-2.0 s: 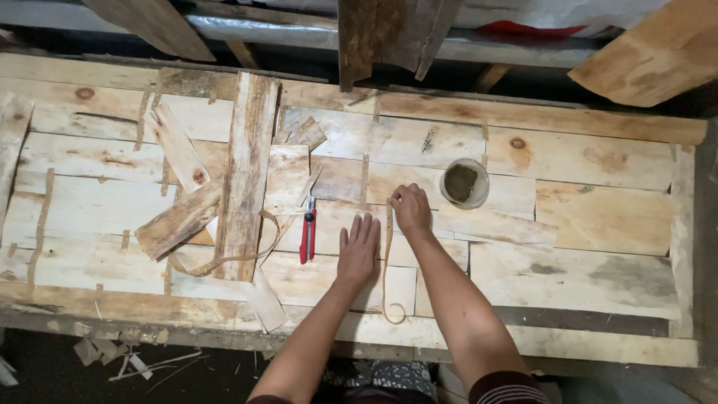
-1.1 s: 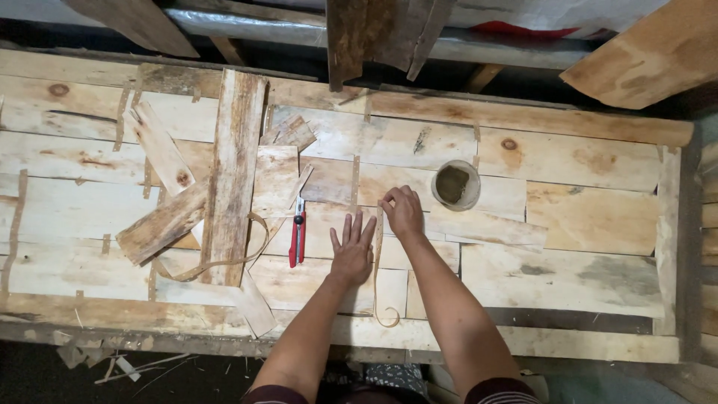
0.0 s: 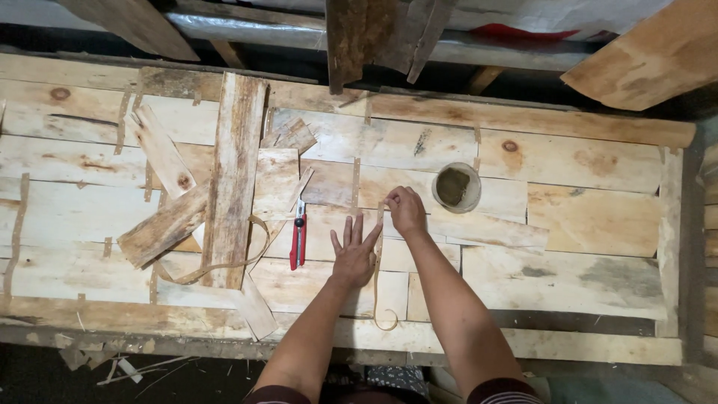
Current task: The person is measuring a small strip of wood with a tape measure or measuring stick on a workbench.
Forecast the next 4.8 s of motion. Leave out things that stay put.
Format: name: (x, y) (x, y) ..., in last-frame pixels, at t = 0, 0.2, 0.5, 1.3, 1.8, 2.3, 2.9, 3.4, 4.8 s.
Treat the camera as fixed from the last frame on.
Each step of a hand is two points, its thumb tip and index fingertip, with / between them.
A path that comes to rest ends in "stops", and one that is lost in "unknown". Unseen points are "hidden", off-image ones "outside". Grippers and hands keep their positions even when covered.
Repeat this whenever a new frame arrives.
left hand: (372, 255)/(379, 222) (372, 255)/(380, 222) (372, 255)/(380, 222) (373, 252)/(372, 223) (372, 252)/(373, 223) (371, 251)/(374, 222) (370, 251)/(374, 223) (373, 251)/(376, 223) (384, 242)/(376, 226)
right hand: (385, 201)/(391, 200) (381, 203)/(391, 200) (383, 200)/(391, 199) (380, 210)/(397, 213) (379, 219)/(397, 211) (380, 228)/(395, 213) (381, 231)/(394, 212) (390, 225)/(396, 215) (389, 225)/(394, 213)

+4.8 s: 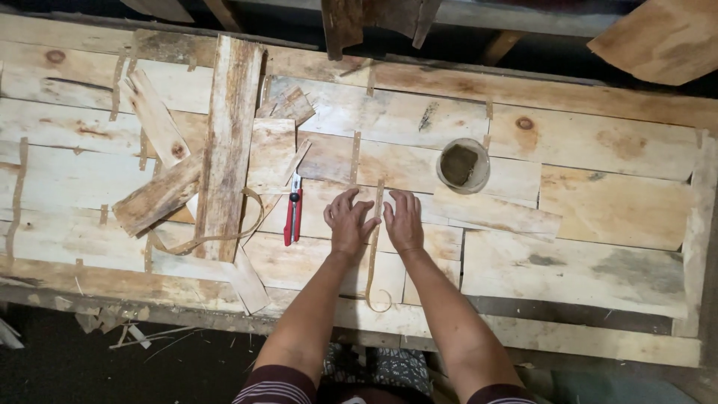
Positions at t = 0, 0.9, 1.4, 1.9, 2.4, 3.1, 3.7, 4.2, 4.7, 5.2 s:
left hand: (379, 222)/(372, 205) (377, 240)/(371, 203) (379, 239)/(378, 202) (377, 238)/(379, 201) (377, 237)/(377, 201) (374, 236)/(375, 202) (375, 235)/(376, 201) (359, 241)/(363, 213) (361, 249)/(370, 224) (357, 247)/(374, 227)
right hand: (385, 205)/(392, 193) (386, 204)/(390, 192) (385, 201)/(392, 190) (378, 192)/(397, 196) (378, 183)/(397, 195) (381, 256)/(389, 252) (377, 254)/(385, 253) (380, 252)/(385, 250) (380, 247)/(388, 247) (383, 232)/(387, 250)

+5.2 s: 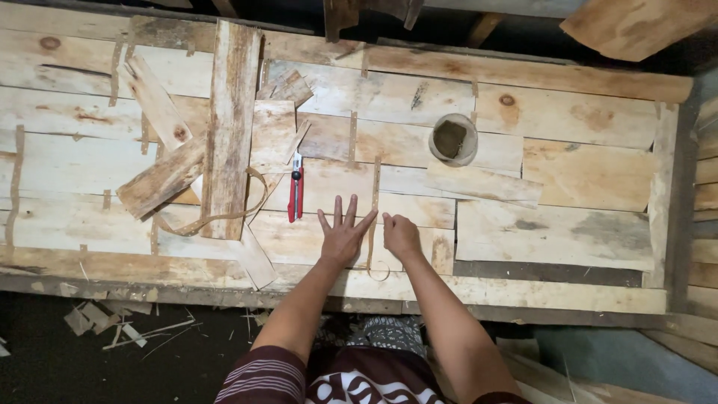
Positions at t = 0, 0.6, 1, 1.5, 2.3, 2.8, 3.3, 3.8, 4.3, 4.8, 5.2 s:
left hand: (361, 229)/(376, 209) (359, 231)/(375, 209) (353, 233)/(376, 212) (355, 234)/(376, 217) (355, 237)/(374, 234) (355, 232)/(357, 230) stops
right hand: (384, 214)/(389, 231) (377, 209)/(386, 235) (377, 209)/(386, 235) (378, 210)/(386, 236) (381, 214)/(386, 233) (370, 229)/(389, 232) (370, 236)/(391, 230) (369, 250)/(389, 233) (370, 222)/(390, 243) (370, 222)/(390, 240) (377, 235)/(389, 233)

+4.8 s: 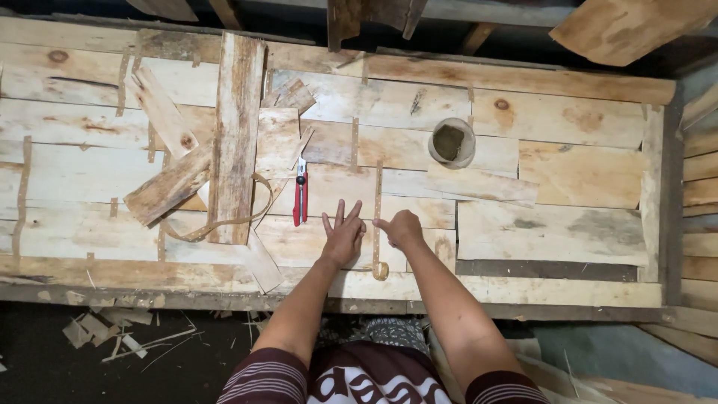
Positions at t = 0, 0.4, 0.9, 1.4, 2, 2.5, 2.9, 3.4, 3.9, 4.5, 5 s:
brown paper tape strip: (377, 223) (379, 223) (380, 234) (379, 239) (378, 235) (379, 235) (378, 234) (377, 227) stops
left hand: (359, 234)/(361, 232) (362, 235)/(364, 232) (351, 251)/(365, 232) (359, 268)/(364, 236) (357, 284)/(363, 232) (357, 283)/(363, 230) (357, 282)/(362, 231) (358, 284)/(362, 231) (382, 261)/(367, 258) (378, 246)/(367, 247) (376, 243)/(373, 247)
right hand: (372, 222)/(392, 239) (380, 234)/(391, 233) (389, 290)/(399, 269) (388, 286)/(397, 272) (404, 271)/(402, 267) (402, 278)/(399, 283) (387, 249)/(392, 248) (379, 226)/(391, 230) (378, 228)/(390, 228) stops

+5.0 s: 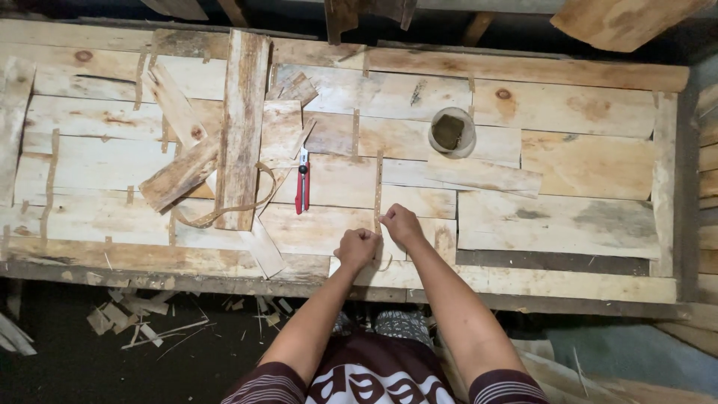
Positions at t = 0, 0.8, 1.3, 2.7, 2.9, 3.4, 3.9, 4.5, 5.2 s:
brown paper tape strip: (377, 220) (379, 221) (379, 226) (352, 222) (341, 222) (337, 228) (342, 240) (346, 248) (345, 239)
left hand: (378, 236)/(375, 240) (382, 241)/(378, 240) (381, 244)/(381, 242) (351, 228)/(348, 231) (338, 229)/(336, 230) (334, 235)/(333, 238) (338, 247)/(337, 238) (340, 256)/(338, 248) (340, 249)/(336, 238)
right hand: (380, 218)/(389, 219) (374, 218)/(393, 220) (373, 220)/(394, 218) (370, 221)/(389, 222) (377, 220)/(392, 221) (370, 283)/(380, 234) (368, 285)/(385, 251) (368, 286)/(383, 261) (367, 286)/(379, 256)

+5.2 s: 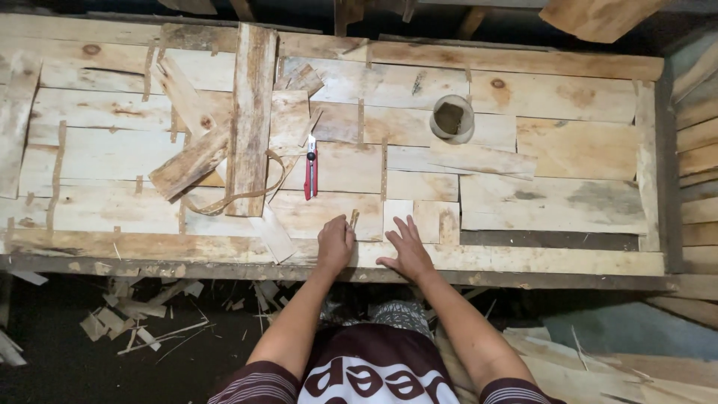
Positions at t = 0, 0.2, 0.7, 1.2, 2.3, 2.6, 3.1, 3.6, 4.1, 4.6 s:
brown paper tape strip: (353, 219) (353, 219) (353, 218) (386, 209) (448, 167) (453, 155) (462, 129) (461, 125) (460, 125) (442, 143)
left hand: (350, 228)/(345, 218) (349, 228)/(344, 218) (350, 227)/(345, 221) (378, 216)/(377, 216) (435, 183)/(437, 192) (440, 164)/(444, 169) (437, 141)/(438, 136) (448, 133)/(437, 124) (444, 137)/(437, 128) (437, 163)/(426, 154)
right hand: (377, 263)/(387, 234) (377, 262)/(386, 233) (382, 251)/(389, 234) (387, 224)/(383, 222) (448, 171)/(445, 167) (470, 150)/(467, 150) (477, 125)/(475, 128) (440, 138)/(466, 129) (443, 141)/(466, 132) (438, 141)/(464, 140)

